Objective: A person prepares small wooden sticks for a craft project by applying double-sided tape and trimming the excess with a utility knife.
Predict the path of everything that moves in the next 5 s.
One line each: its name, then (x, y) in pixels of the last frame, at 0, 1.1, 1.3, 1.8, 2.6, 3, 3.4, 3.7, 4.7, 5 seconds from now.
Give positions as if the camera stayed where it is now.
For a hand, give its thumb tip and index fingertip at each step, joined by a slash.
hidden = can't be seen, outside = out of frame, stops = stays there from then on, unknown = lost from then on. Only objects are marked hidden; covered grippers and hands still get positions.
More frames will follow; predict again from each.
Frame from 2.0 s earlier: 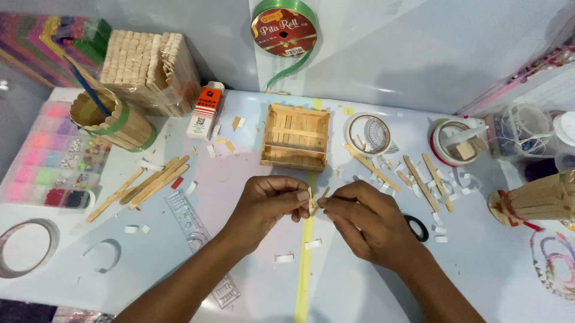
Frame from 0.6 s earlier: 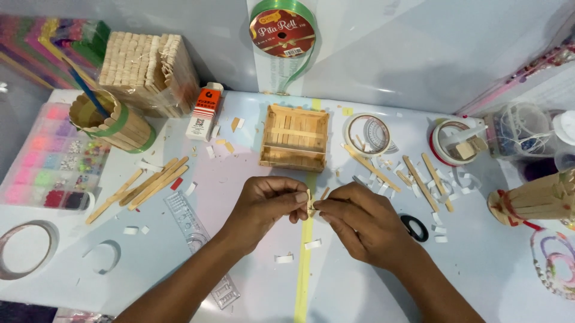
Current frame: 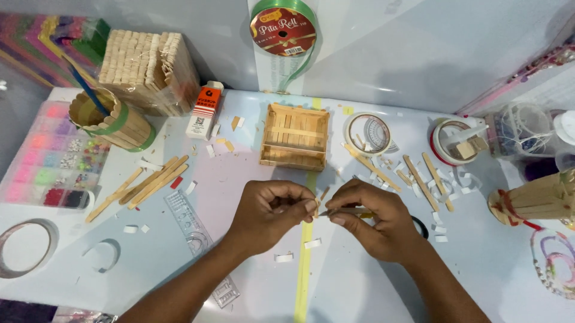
yellow utility knife: (349, 213) (341, 208) (345, 209) (345, 210) (345, 208) (339, 214) (342, 207) (346, 209) (359, 205) (360, 208)
right hand: (334, 214)/(325, 207) (328, 207)/(319, 205) (327, 210)/(318, 207) (325, 215)/(316, 215) (327, 209)/(318, 208) (320, 219)/(313, 219) (328, 208)/(319, 206) (328, 210)/(318, 207) (323, 215)/(322, 199) (320, 209)/(319, 210)

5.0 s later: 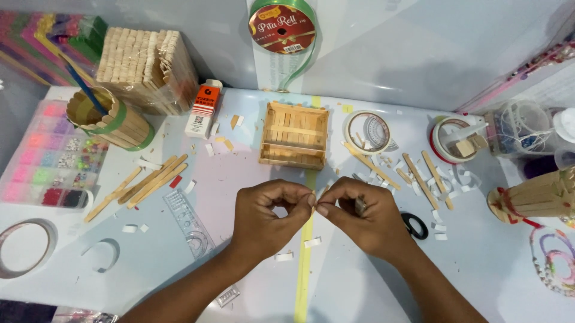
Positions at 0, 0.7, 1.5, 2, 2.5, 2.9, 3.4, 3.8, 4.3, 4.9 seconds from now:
yellow utility knife: (359, 205) (363, 204) (377, 194) (357, 208) (354, 193) (344, 190) (361, 196) (360, 194) stops
left hand: (311, 198)/(312, 196) (309, 198)/(312, 196) (308, 199)/(311, 198) (314, 198)/(316, 196) (307, 188)/(313, 190) (304, 189)/(315, 194) (308, 193)/(310, 200) (310, 195)/(313, 201) (311, 197)/(313, 205) (314, 202)/(322, 209)
right hand: (320, 207)/(318, 207) (321, 210)/(318, 206) (345, 188)/(341, 196) (320, 203)/(318, 212) (338, 200)/(326, 172) (345, 190)/(324, 175) (326, 206)/(325, 200) (325, 200)/(324, 197) (325, 201)/(323, 200) (332, 192)/(325, 192)

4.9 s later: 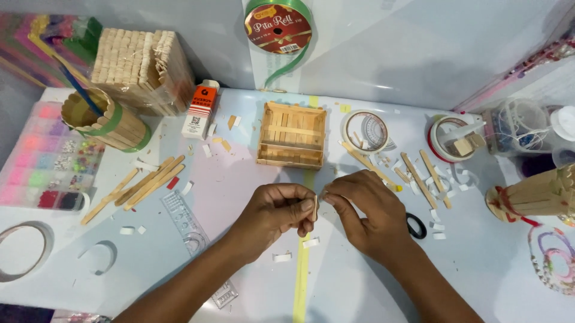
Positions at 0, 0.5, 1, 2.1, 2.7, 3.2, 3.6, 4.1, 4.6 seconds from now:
yellow utility knife: (361, 191) (360, 192) (363, 187) (350, 183) (355, 197) (356, 198) (357, 199) (357, 198) (357, 175)
right hand: (330, 193)/(322, 192) (329, 202)/(324, 199) (338, 185)/(327, 182) (351, 181)/(329, 178) (333, 212)/(330, 202) (331, 212)/(329, 203) (330, 213)/(327, 205) (330, 210)/(329, 201) (356, 176)/(348, 164)

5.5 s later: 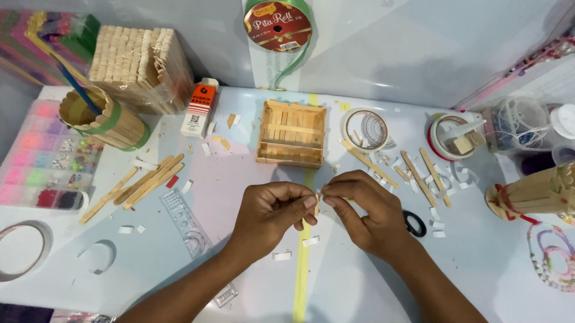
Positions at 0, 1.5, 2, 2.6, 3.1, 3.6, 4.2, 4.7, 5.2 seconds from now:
yellow utility knife: (346, 198) (325, 198) (317, 208) (316, 207) (319, 205) (316, 215) (316, 214) (314, 220) (329, 188)
right hand: (332, 197)/(322, 192) (328, 203)/(320, 197) (323, 214)/(321, 209) (321, 214)/(320, 209) (325, 210)/(326, 207) (324, 216)/(324, 212) (324, 216)/(324, 212) (320, 222)/(318, 221) (337, 190)/(327, 191)

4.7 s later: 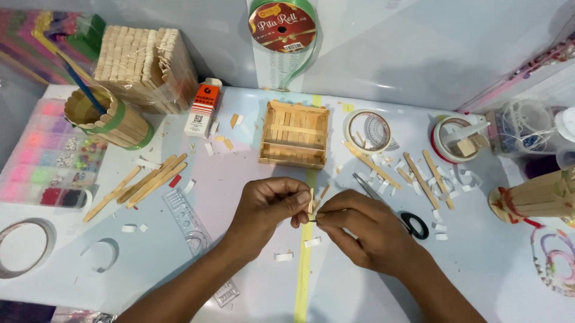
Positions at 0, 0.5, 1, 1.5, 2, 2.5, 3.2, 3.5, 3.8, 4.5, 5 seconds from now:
short wooden stick piece: (311, 200) (314, 196) (320, 202) (326, 212) (325, 198) (279, 156) (296, 170) (308, 180) (313, 184) (295, 169) (281, 155)
yellow utility knife: (316, 221) (331, 189) (349, 195) (362, 192) (352, 191) (356, 175) hidden hidden hidden hidden (376, 211)
left hand: (310, 196)/(310, 204) (311, 199)/(313, 201) (313, 206)/(318, 208) (325, 215)/(325, 224) (319, 206)/(321, 200) (279, 166)/(281, 158) (292, 178)/(297, 171) (304, 187)/(307, 180) (309, 191)/(311, 185) (295, 178)/(296, 171) (280, 165)/(283, 158)
right hand: (323, 223)/(321, 222) (340, 191)/(330, 192) (327, 196)/(324, 203) (336, 189)/(336, 200) (330, 190)/(328, 201) (355, 181)/(355, 167) (330, 198)/(332, 196) (323, 188)/(320, 190) (322, 188)/(316, 191) (330, 190)/(329, 188) (307, 192)/(299, 186)

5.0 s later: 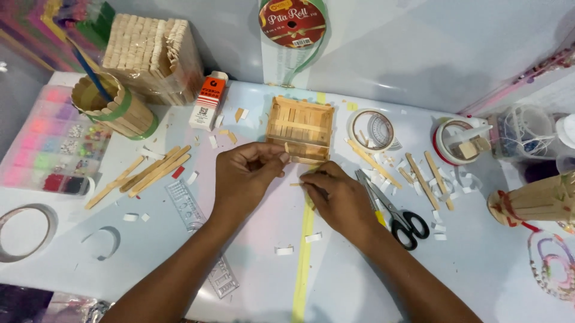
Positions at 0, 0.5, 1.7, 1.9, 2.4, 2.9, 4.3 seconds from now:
short wooden stick piece: (287, 149) (300, 162) (319, 181) stops
thin wooden sliver: (296, 184) (307, 180) (324, 181) stops
left hand: (285, 159)/(289, 153) (297, 169)/(302, 161) (313, 188)/(317, 180) (314, 189)/(317, 182) (314, 189)/(318, 182) (315, 189)/(318, 184) (317, 194)/(317, 163)
right hand: (310, 188)/(302, 181) (311, 191)/(312, 189) (327, 184)/(325, 174) (328, 183)/(325, 173) (326, 184)/(324, 174) (325, 184)/(324, 174) (325, 185)/(323, 165)

